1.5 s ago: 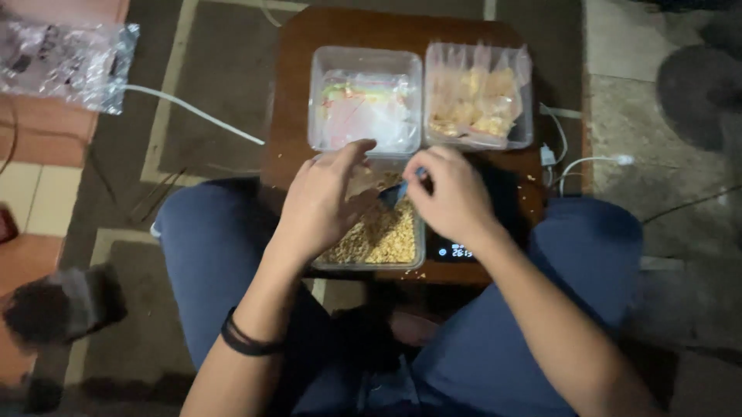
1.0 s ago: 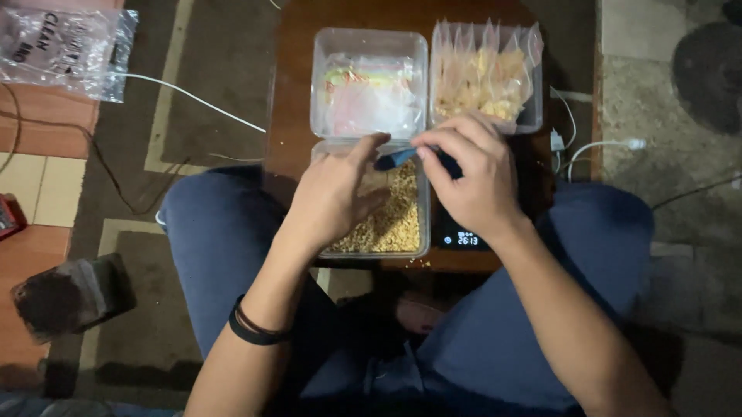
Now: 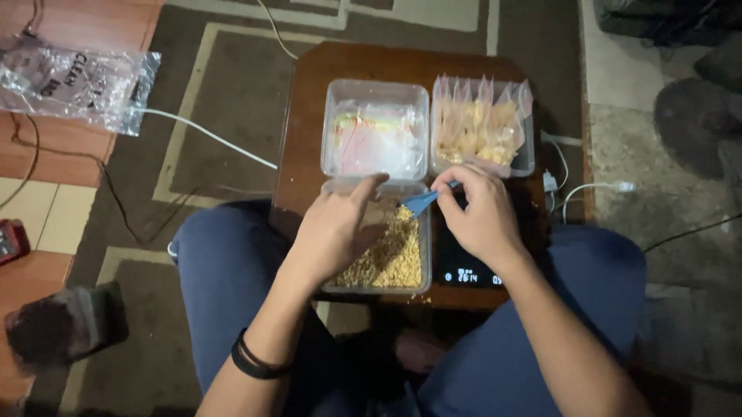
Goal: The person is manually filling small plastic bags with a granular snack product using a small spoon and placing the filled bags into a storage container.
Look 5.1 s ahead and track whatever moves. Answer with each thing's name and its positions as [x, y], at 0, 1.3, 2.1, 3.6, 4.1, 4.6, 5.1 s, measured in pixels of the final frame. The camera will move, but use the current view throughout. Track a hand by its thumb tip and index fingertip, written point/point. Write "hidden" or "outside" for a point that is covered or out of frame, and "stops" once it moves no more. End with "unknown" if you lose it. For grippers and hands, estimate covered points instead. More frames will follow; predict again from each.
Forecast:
small blue plastic spoon: [428, 197] [416, 209] [408, 206] [394, 242] [431, 200] [435, 180] [387, 240]
left hand: [378, 234]/[385, 181] [381, 227]/[381, 165] [378, 228]/[382, 167] [376, 228]/[382, 168] [379, 236]/[384, 176] [377, 231]/[380, 169] [382, 223]/[381, 161]
right hand: [439, 190]/[436, 190] [427, 199]/[424, 198] [419, 199]/[418, 197] [402, 227]/[401, 227] [442, 183]/[440, 185] [448, 174]/[444, 173] [399, 230]/[396, 229]

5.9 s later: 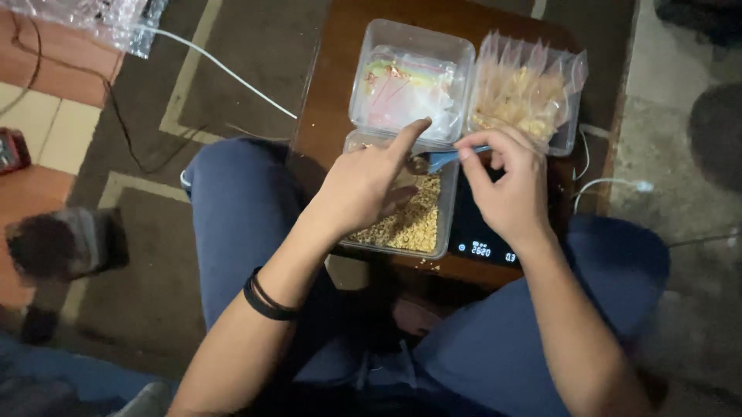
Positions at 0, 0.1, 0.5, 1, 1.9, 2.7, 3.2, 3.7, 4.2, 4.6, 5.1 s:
small blue plastic spoon: [449, 158] [444, 154] [463, 157] [419, 189] [471, 150] [448, 178] [457, 152] [412, 190] [418, 183] [419, 194] [438, 195]
small clear plastic bag: [403, 181] [406, 177] [405, 165] [399, 169] [406, 174] [407, 178] [416, 178] [404, 153] [406, 157] stops
left hand: [407, 194]/[422, 123] [409, 195]/[426, 122] [410, 177]/[422, 106] [406, 178]/[414, 101] [413, 189]/[428, 120] [406, 189]/[428, 120] [410, 201]/[434, 122] [406, 169]/[417, 85] [413, 166]/[419, 86] [411, 169]/[421, 87] [418, 171]/[428, 90]
right hand: [463, 148]/[460, 144] [462, 149]/[458, 141] [475, 151]/[471, 146] [431, 178]/[432, 179] [491, 143]/[482, 139] [458, 164]/[457, 162] [477, 147]/[468, 143] [433, 186]/[427, 184] [434, 189]/[428, 183] [438, 183]/[437, 185] [447, 180]/[443, 184]

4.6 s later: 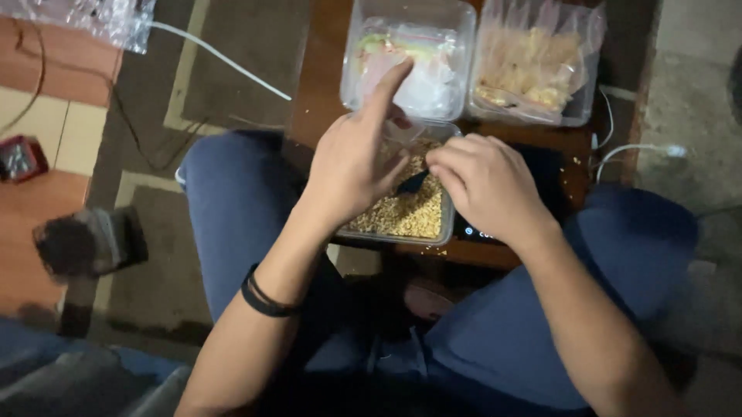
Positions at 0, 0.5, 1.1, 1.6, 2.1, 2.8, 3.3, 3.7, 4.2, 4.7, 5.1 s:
small blue plastic spoon: [417, 178] [438, 178] [469, 131] [451, 157] [426, 179] [468, 140] [466, 120] [424, 167] [462, 142] [479, 112] [422, 164]
small clear plastic bag: [398, 145] [401, 144] [402, 163] [401, 157] [402, 146] [415, 162] [404, 158] [395, 139] [397, 149] stops
left hand: [406, 152]/[408, 61] [413, 154]/[416, 64] [403, 179]/[426, 93] [399, 168]/[417, 80] [411, 153]/[418, 67] [410, 181]/[438, 94] [412, 169]/[422, 78] [408, 153]/[406, 65] [407, 166]/[411, 71] [410, 172]/[420, 77] [404, 156]/[408, 66]
right hand: [436, 166]/[436, 168] [447, 161]/[443, 165] [489, 118]/[477, 123] [466, 135]/[460, 139] [437, 162]/[440, 170] [490, 125]/[482, 134] [494, 112]/[486, 111] [435, 152]/[433, 145] [483, 124]/[475, 130] [507, 107]/[497, 106] [437, 150]/[435, 150]

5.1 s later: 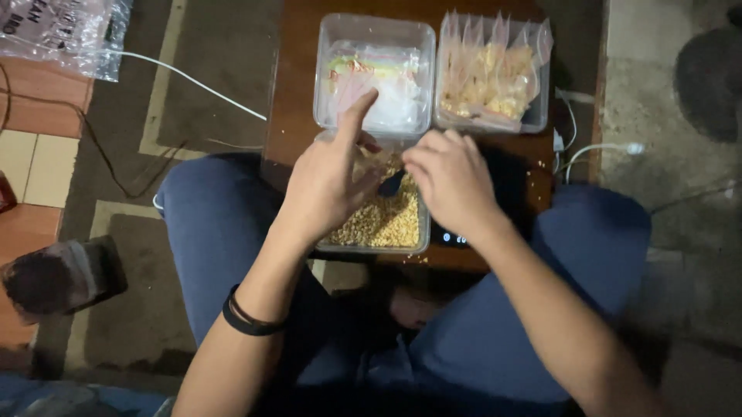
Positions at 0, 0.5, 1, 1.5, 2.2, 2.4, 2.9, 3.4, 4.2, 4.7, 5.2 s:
small blue plastic spoon: [395, 180] [420, 169] [441, 150] [439, 140] [403, 193] [405, 191] [429, 171] [414, 152] [401, 180] [427, 162] [408, 146]
small clear plastic bag: [370, 167] [376, 171] [380, 177] [377, 175] [369, 161] [377, 165] [379, 175] [386, 183] [380, 166] [380, 167] [381, 176]
left hand: [376, 174]/[373, 92] [379, 182]/[384, 99] [382, 192]/[392, 111] [380, 187]/[389, 105] [388, 166]/[375, 88] [387, 175]/[382, 94] [387, 189]/[389, 105] [390, 197]/[401, 111] [386, 184]/[387, 100] [384, 179]/[385, 98] [387, 196]/[387, 106]
right hand: [408, 165]/[407, 166] [432, 154]/[430, 153] [464, 137]/[453, 139] [467, 128]/[457, 125] [417, 177]/[423, 182] [417, 180]/[415, 170] [445, 150]/[442, 159] [438, 137]/[433, 135] [413, 183]/[406, 174] [438, 153]/[438, 156] [433, 136]/[426, 132]

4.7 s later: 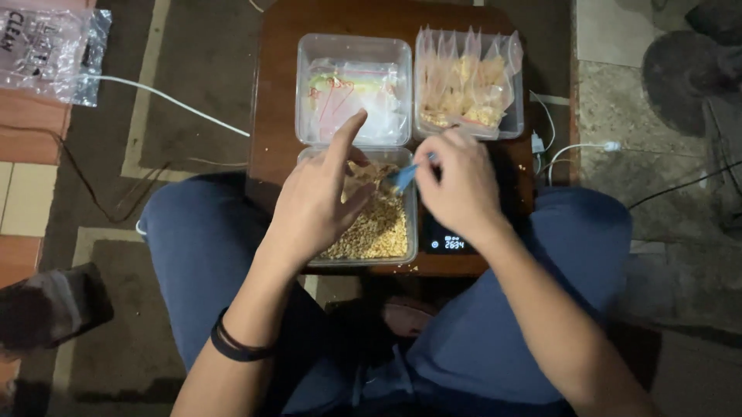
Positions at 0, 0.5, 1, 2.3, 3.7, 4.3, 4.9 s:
small blue plastic spoon: [409, 173] [388, 159] [385, 179] [387, 165] [422, 145] [402, 169] [405, 174]
small clear plastic bag: [362, 181] [364, 189] [346, 178] [363, 190] [357, 184] [357, 184] [343, 172]
left hand: [367, 192]/[362, 114] [372, 209]/[365, 121] [360, 188]/[339, 108] [373, 205]/[364, 117] [365, 202]/[352, 115] [365, 196]/[347, 108] [357, 188]/[336, 103]
right hand: [419, 163]/[419, 166] [412, 148]/[405, 145] [396, 170]/[394, 167] [407, 154]/[403, 149] [438, 135]/[432, 135] [409, 156]/[407, 155] [412, 160]/[414, 161]

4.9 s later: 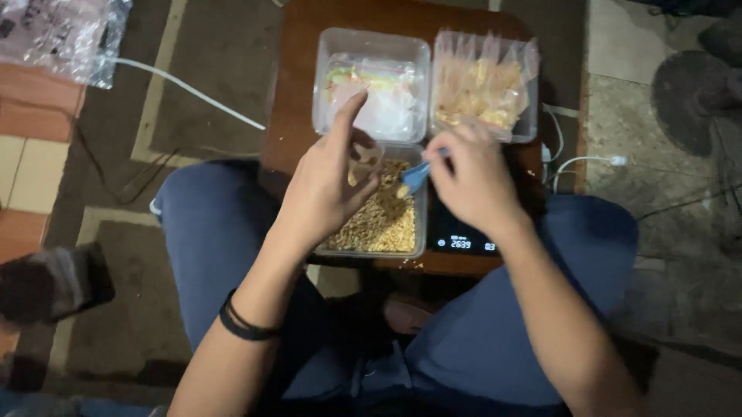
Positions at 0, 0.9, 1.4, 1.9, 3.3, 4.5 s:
small blue plastic spoon: [421, 171] [415, 175] [403, 185] [429, 137] [426, 135] [413, 172]
small clear plastic bag: [364, 163] [373, 177] [369, 168] [375, 180] [373, 178] [360, 176]
left hand: [376, 180]/[364, 95] [383, 189]/[371, 103] [378, 184]/[365, 98] [381, 195]/[377, 114] [380, 195]/[372, 114] [371, 191]/[361, 106]
right hand: [429, 158]/[431, 159] [424, 164]/[423, 163] [414, 175]/[413, 174] [450, 127]/[444, 124] [446, 130]/[438, 129] [423, 157]/[419, 163]

